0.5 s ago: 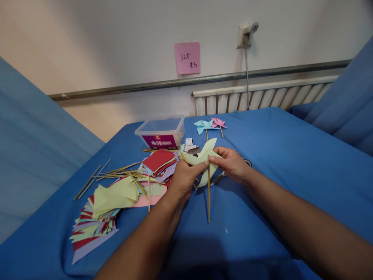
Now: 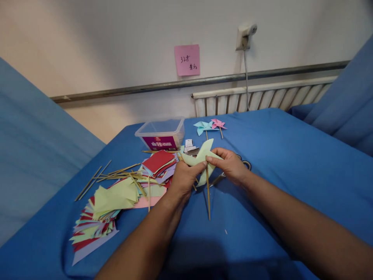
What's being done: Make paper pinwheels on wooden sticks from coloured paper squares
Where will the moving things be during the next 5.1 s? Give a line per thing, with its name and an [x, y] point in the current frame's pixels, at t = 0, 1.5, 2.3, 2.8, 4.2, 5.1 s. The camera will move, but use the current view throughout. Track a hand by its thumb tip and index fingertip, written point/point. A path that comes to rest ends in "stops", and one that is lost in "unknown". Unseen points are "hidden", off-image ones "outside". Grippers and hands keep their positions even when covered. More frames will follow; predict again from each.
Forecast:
light green paper pinwheel on a wooden stick: [206, 161] [198, 146] [195, 156] [202, 160] [207, 167] [207, 168]
left hand: [209, 163]/[206, 159] [190, 151]/[189, 148] [193, 152]/[193, 153] [201, 158]/[201, 154] [209, 164]/[203, 163] [209, 165]/[208, 160]
right hand: [208, 157]/[208, 158] [200, 165]/[200, 167] [194, 173]/[195, 176] [205, 161]/[207, 159] [210, 161]/[215, 166] [211, 158]/[216, 163]

